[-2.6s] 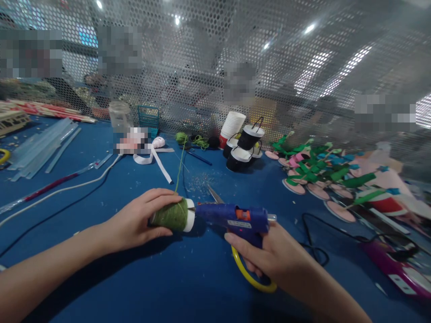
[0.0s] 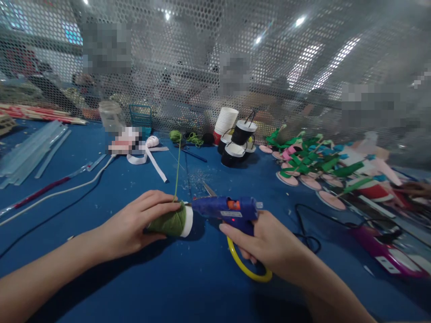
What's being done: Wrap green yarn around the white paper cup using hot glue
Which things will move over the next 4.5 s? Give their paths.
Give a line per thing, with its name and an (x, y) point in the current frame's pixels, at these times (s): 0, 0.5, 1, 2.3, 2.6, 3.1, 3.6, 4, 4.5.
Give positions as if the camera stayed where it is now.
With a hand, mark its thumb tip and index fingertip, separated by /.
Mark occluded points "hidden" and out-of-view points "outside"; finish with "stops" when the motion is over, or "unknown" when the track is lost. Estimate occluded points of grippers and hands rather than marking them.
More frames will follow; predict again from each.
white paper cup wrapped in green yarn: (172, 221) (171, 218) (170, 218) (167, 213) (165, 212) (165, 216) (169, 222) (173, 227) (175, 232)
blue hot glue gun: (229, 210) (229, 211) (229, 211) (234, 195) (236, 165) (218, 176) (230, 187) stops
green yarn strand: (178, 168) (178, 168) (178, 168) (178, 168) (178, 168) (178, 168) (181, 174) (197, 178) (192, 176)
left hand: (164, 227)/(182, 208) (165, 226)/(180, 204) (165, 226)/(180, 204) (163, 223)/(175, 198) (160, 218)/(175, 199) (162, 222)/(175, 202) (167, 231)/(178, 198) (175, 242)/(178, 203) (175, 249)/(182, 206)
right hand: (218, 222)/(228, 234) (221, 226)/(232, 238) (219, 226)/(227, 234) (222, 208)/(223, 212) (229, 173)/(236, 175) (218, 173)/(220, 180) (175, 178)/(180, 183) (194, 169)/(197, 177) (187, 174)/(193, 182)

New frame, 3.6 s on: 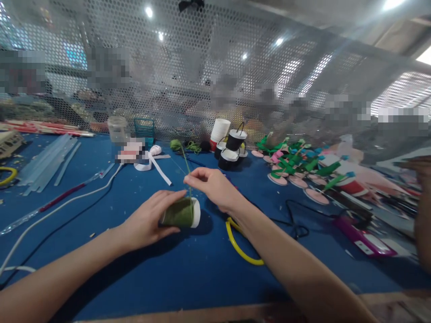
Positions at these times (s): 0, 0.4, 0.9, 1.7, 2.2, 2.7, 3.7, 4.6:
white paper cup wrapped in green yarn: (181, 213) (185, 217) (187, 219) (189, 215) (189, 215) (190, 218) (172, 193) (171, 187)
green yarn strand: (188, 175) (201, 178) (196, 177) (193, 182) (196, 184) (194, 182) (186, 164) (186, 164)
left hand: (177, 225)/(186, 195) (186, 232)/(185, 201) (186, 237)/(190, 202) (185, 231)/(191, 204) (181, 225)/(191, 203) (182, 226)/(193, 202) (177, 200)/(169, 186) (200, 211)/(195, 222)
right hand: (183, 178)/(187, 183) (198, 171)/(200, 178) (192, 176)/(197, 183) (189, 187)/(193, 194) (199, 185)/(198, 185) (197, 194)/(202, 199) (234, 188)/(244, 204) (208, 184)/(208, 203)

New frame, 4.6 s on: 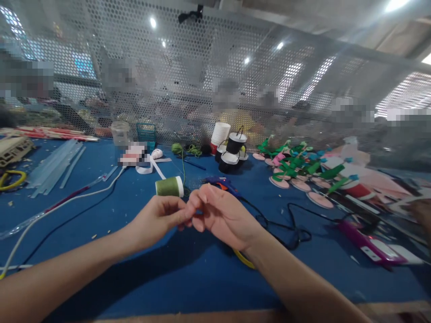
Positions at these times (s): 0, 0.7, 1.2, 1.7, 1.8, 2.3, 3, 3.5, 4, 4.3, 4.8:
white paper cup wrapped in green yarn: (170, 188) (170, 188) (171, 194) (173, 196) (179, 196) (182, 204) (186, 217) (188, 226) (190, 231) (186, 224) (183, 214)
blue hot glue gun: (222, 184) (222, 184) (222, 184) (222, 184) (222, 184) (222, 184) (222, 184) (222, 184) (222, 184) (222, 184) (224, 172)
green yarn strand: (184, 167) (184, 167) (184, 167) (184, 167) (184, 167) (184, 167) (190, 184) (183, 175) (172, 186) (176, 173) (176, 173)
left hand: (197, 212)/(193, 224) (186, 211)/(185, 218) (168, 208)/(172, 189) (161, 171)/(154, 184) (162, 176)/(151, 186) (174, 180)/(180, 202) (189, 226)/(186, 204) (189, 241)/(185, 209) (190, 248)/(193, 210) (185, 239)/(186, 211) (181, 226)/(182, 200)
right hand: (204, 186)/(204, 205) (189, 212)/(185, 217) (191, 191)/(191, 197) (189, 199)/(190, 203) (199, 202)/(199, 209) (205, 218)/(200, 222) (186, 189)/(190, 191) (178, 171)/(179, 172) (172, 180)/(168, 196) (208, 171)/(208, 177) (227, 185)/(229, 176)

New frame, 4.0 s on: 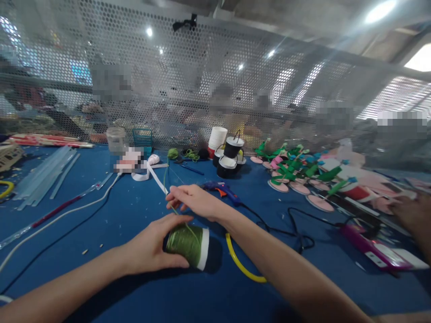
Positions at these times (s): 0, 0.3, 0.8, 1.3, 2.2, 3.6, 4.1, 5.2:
white paper cup wrapped in green yarn: (188, 246) (184, 238) (180, 226) (177, 220) (176, 218) (178, 221) (178, 221) (181, 224)
blue hot glue gun: (221, 189) (221, 189) (222, 179) (233, 195) (226, 213) (229, 217) (229, 222) (228, 212)
green yarn strand: (168, 196) (172, 181) stops
left hand: (188, 263)/(192, 220) (183, 252)/(184, 221) (179, 238)/(180, 209) (177, 234)/(176, 207) (177, 230)/(176, 208) (178, 236)/(178, 210) (177, 235)/(178, 210) (175, 240)/(181, 214)
right hand: (169, 189)/(165, 205) (207, 178)/(206, 183) (226, 191)/(228, 182) (225, 210)/(220, 212) (221, 228)/(224, 236) (226, 230)/(229, 238) (229, 235)/(226, 241) (226, 227)/(236, 237)

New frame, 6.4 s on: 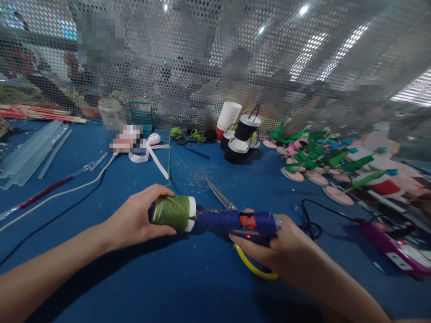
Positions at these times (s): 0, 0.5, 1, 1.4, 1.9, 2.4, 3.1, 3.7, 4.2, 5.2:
white paper cup wrapped in green yarn: (174, 213) (178, 218) (177, 217) (174, 213) (176, 215) (178, 216) (173, 208) (169, 212) (174, 209) (182, 224)
blue hot glue gun: (242, 213) (242, 212) (242, 212) (243, 213) (244, 214) (236, 205) (233, 163) (229, 177) stops
green yarn strand: (170, 164) (170, 164) (170, 164) (170, 164) (170, 164) (170, 164) (170, 164) (170, 164) (189, 176) (194, 183)
left hand: (173, 226)/(174, 198) (174, 232)/(179, 204) (174, 232)/(178, 202) (176, 226)/(173, 197) (173, 228)/(175, 199) (174, 230)/(181, 205) (168, 218)/(175, 198) (171, 221)/(176, 200) (174, 224)/(172, 185) (181, 243)/(183, 204)

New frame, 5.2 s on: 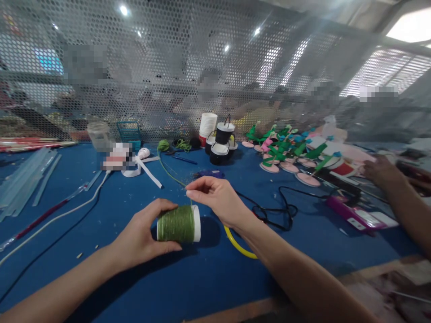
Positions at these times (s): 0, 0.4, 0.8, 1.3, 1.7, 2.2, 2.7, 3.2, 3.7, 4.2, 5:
white paper cup wrapped in green yarn: (179, 224) (179, 224) (179, 223) (169, 207) (169, 208) (171, 214) (177, 226) (179, 229) (175, 223) (175, 218) (171, 214)
blue hot glue gun: (215, 175) (215, 175) (215, 175) (215, 175) (215, 175) (215, 175) (215, 175) (215, 175) (212, 177) (222, 167) (227, 207)
green yarn strand: (185, 187) (184, 188) (184, 188) (161, 175) (161, 175) (161, 175) (171, 192) (164, 189) (165, 176) stops
left hand: (181, 242)/(178, 207) (178, 241)/(179, 209) (178, 240)/(180, 210) (174, 221)/(164, 196) (175, 222)/(166, 197) (175, 225)/(172, 199) (178, 241)/(182, 205) (180, 247)/(184, 212) (172, 236)/(179, 208) (170, 229)/(177, 204) (173, 227)/(173, 201)
right hand: (185, 193)/(186, 190) (186, 196)/(186, 193) (184, 198)/(186, 195) (187, 196)/(187, 208) (185, 204)/(183, 212) (185, 200)/(186, 212) (190, 192)/(180, 197) (179, 184)/(167, 201) (214, 179)/(218, 179) (217, 180)/(221, 178) (219, 219)/(223, 223)

